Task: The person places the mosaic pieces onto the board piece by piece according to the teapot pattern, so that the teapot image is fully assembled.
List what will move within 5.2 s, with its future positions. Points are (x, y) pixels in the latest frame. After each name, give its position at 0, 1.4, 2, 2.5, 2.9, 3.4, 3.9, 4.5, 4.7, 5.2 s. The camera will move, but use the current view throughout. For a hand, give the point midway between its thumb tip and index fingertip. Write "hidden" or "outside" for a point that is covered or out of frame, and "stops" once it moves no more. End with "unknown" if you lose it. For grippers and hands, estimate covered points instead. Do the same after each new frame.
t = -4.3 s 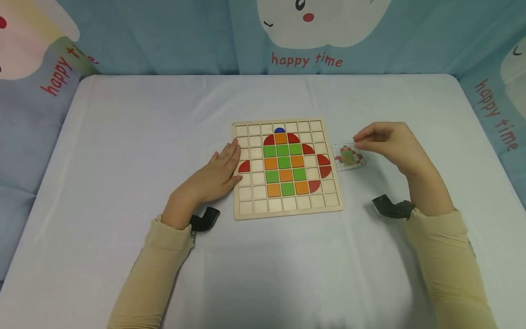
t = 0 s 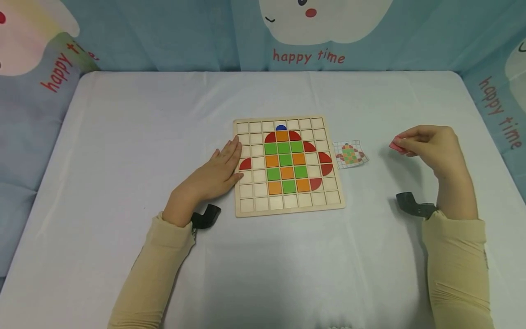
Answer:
red quarter-circle mosaic piece: (397, 146) (329, 145) (293, 149) (268, 156) (260, 161) stops
right hand: (395, 140) (328, 143) (292, 147) (266, 153) (255, 159) (252, 162) (253, 162) (272, 157) (294, 157) (334, 162)

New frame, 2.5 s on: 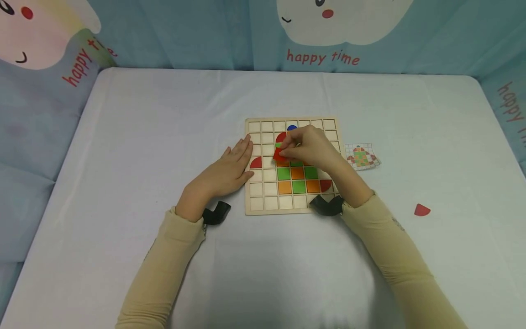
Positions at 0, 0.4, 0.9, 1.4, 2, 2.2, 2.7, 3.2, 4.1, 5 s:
red quarter-circle mosaic piece: (279, 155) (271, 160) stops
right hand: (277, 153) (266, 158) (263, 161) (263, 161) (283, 157) (305, 157) (345, 164) (377, 177) (426, 203) (414, 207)

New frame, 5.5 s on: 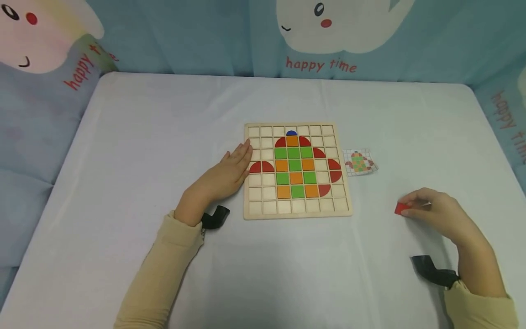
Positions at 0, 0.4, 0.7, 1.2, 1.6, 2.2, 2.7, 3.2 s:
red quarter-circle mosaic piece: (402, 208) (397, 211) (398, 212) (376, 201) (330, 184) (280, 175) (268, 175) (268, 177)
right hand: (399, 209) (392, 212) (395, 214) (376, 201) (329, 185) (278, 175) (267, 175) (266, 177)

